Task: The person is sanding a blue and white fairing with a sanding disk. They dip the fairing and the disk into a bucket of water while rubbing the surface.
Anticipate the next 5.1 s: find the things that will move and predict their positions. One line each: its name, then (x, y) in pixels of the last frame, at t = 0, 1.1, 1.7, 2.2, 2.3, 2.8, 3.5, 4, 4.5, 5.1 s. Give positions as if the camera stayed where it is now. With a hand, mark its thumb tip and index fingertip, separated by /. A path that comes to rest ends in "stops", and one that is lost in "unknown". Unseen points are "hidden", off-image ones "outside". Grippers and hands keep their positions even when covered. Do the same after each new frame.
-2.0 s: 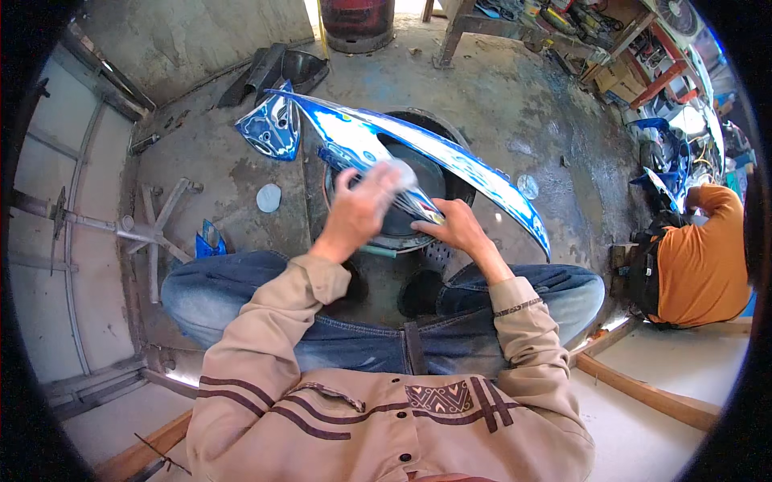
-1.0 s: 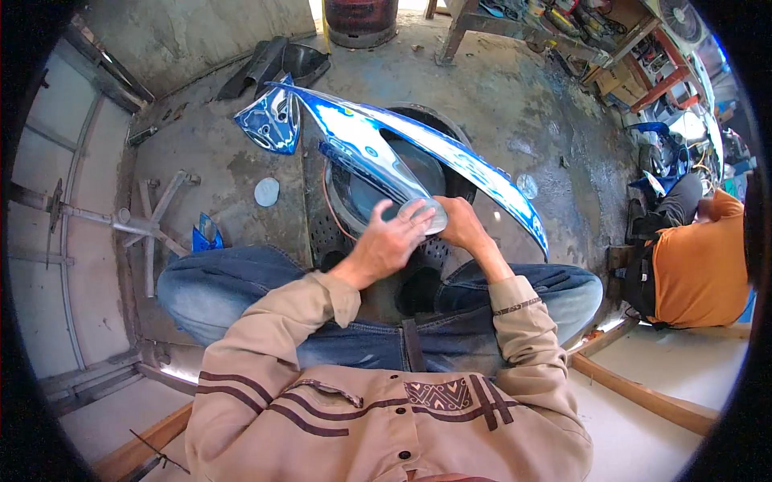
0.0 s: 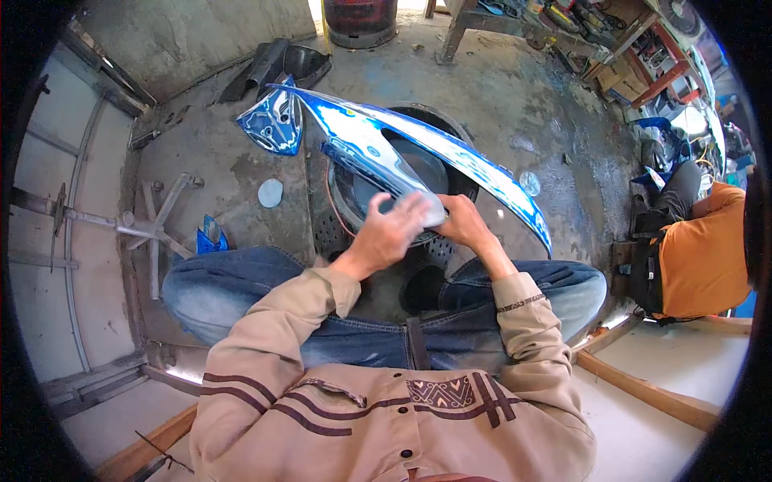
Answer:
round sanding disk: (425, 210) (409, 185) (409, 182) (391, 168) (412, 188) (403, 177) (403, 178) (411, 190) (421, 196) (401, 166)
left hand: (406, 217)/(420, 201) (403, 207)/(413, 189) (403, 204)/(412, 188) (388, 190)/(394, 170) (404, 206)/(413, 189) (398, 199)/(406, 184) (391, 197)/(406, 182) (400, 211)/(414, 194) (410, 212)/(420, 197) (389, 186)/(404, 171)

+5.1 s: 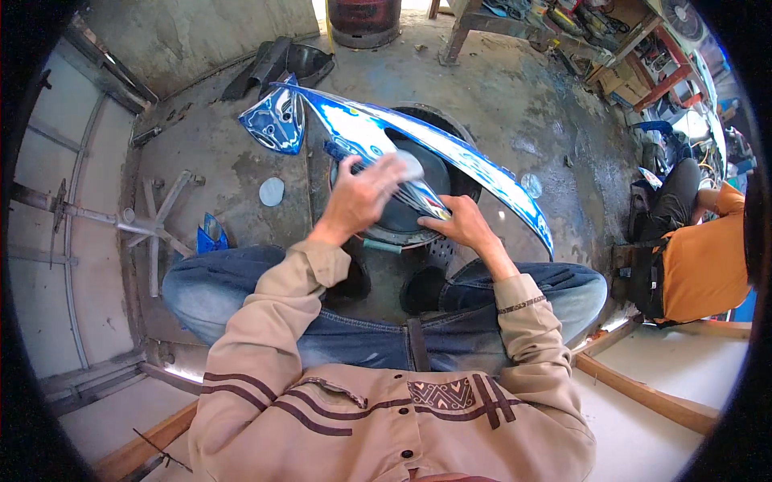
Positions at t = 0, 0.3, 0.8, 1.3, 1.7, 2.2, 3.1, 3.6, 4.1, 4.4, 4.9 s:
round sanding disk: (403, 166) (374, 148) (341, 125) (346, 125) (395, 149) (424, 198) (372, 143) (387, 155) (414, 186) (393, 168) (365, 147)
left hand: (391, 187)/(406, 171) (373, 169)/(378, 146) (339, 143)/(342, 126) (349, 142)/(356, 123) (388, 168)/(398, 150) (416, 216)/(426, 199) (370, 167)/(378, 146) (381, 177)/(386, 158) (401, 205)/(414, 190) (386, 191)/(393, 168) (367, 172)/(371, 150)

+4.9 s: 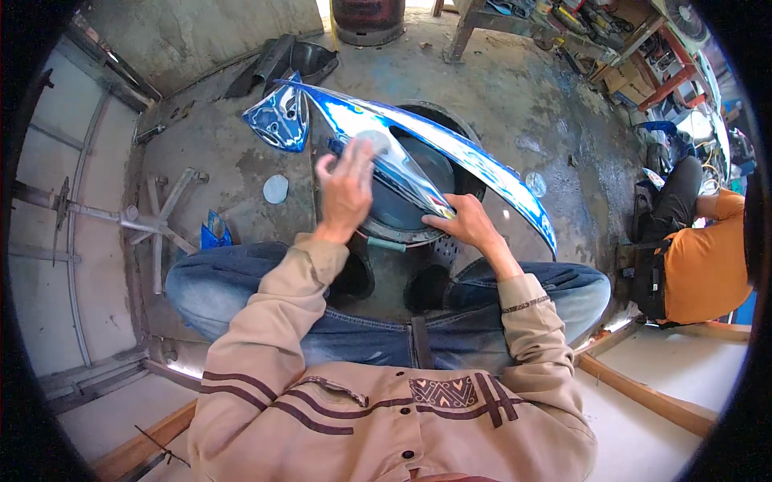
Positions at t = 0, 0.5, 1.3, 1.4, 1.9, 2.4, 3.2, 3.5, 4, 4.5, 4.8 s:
round sanding disk: (372, 145) (363, 137) (429, 195) (410, 170) (431, 196) (404, 165) (396, 155) (417, 179) (381, 149) (362, 134) (403, 180)
left hand: (373, 170)/(378, 148) (369, 164)/(375, 144) (414, 208)/(422, 194) (398, 189)/(406, 169) (418, 214)/(428, 198) (395, 188)/(404, 168) (386, 176)/(393, 158) (405, 198)/(413, 179) (379, 172)/(382, 154) (360, 160)/(367, 140) (386, 195)/(398, 181)

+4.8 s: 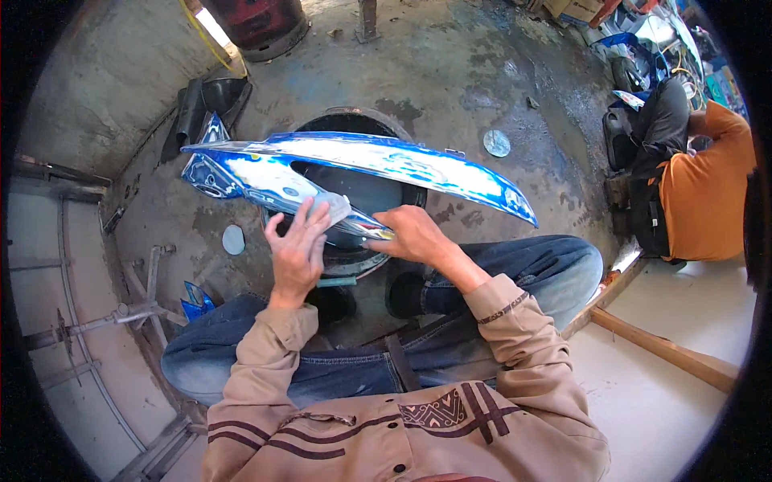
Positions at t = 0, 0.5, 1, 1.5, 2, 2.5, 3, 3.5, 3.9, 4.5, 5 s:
round sanding disk: (329, 208) (334, 210) (311, 197) (325, 203) (332, 208) (304, 192) (336, 210) (331, 211) (273, 188) (326, 205) (302, 194)
left hand: (317, 232)/(323, 213) (322, 232)/(327, 215) (306, 222)/(310, 205) (315, 228)/(321, 210) (319, 228)/(324, 212) (301, 218)/(305, 199) (343, 231)/(350, 206) (339, 229)/(346, 205) (292, 206)/(296, 182) (334, 223)/(339, 198) (317, 212)/(317, 188)

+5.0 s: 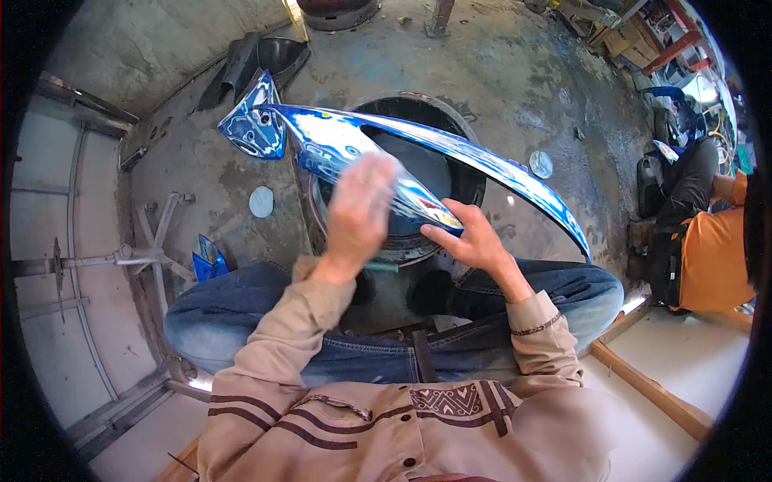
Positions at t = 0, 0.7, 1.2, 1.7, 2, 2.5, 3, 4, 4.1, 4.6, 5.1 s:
round sanding disk: (378, 170) (430, 216) (432, 219) (433, 223) (368, 168) (387, 178) (386, 178) (433, 220) (394, 184) (419, 208) (436, 225)
left hand: (389, 192)/(396, 167) (430, 235)/(445, 211) (431, 236)/(445, 213) (427, 236)/(442, 216) (379, 191)/(388, 169) (388, 196)/(403, 180) (386, 197)/(401, 181) (428, 232)/(443, 219) (396, 201)/(409, 186) (419, 225)/(431, 209) (435, 242)/(450, 225)

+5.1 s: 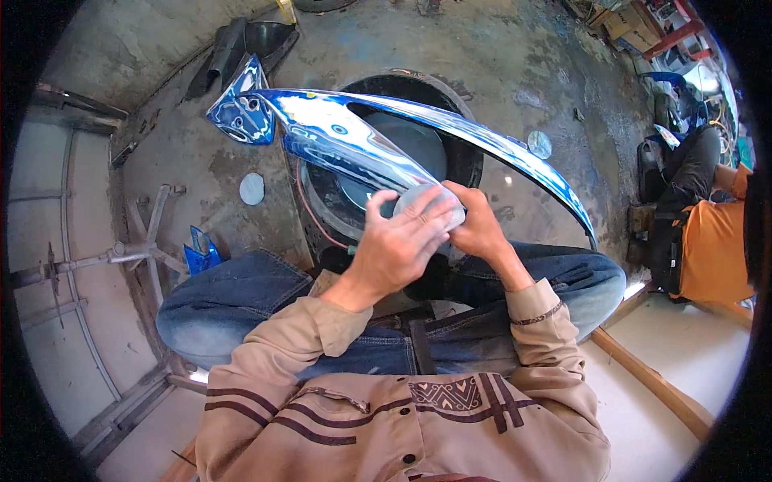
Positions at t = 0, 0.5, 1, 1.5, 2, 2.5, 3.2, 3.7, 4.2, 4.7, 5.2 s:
round sanding disk: (433, 208) (427, 205) (429, 205) (418, 199) (427, 205) (415, 191) (415, 203) (405, 189) (284, 127) (283, 136) (295, 142)
left hand: (433, 226)/(448, 208) (423, 217)/(440, 200) (428, 222)/(442, 206) (422, 215)/(436, 199) (429, 223)/(442, 206) (423, 213)/(433, 194) (413, 221)/(431, 204) (407, 207)/(422, 190) (278, 126)/(288, 116) (252, 130)/(268, 121) (267, 134)/(279, 127)
right hand: (426, 215)/(429, 200) (426, 213)/(430, 200) (426, 215)/(430, 200) (427, 214)/(434, 200) (428, 217)/(432, 196) (434, 222)/(433, 200) (435, 221)/(440, 201) (434, 221)/(445, 204) (435, 214)/(442, 196) (461, 156)/(469, 118) (453, 151)/(452, 101)

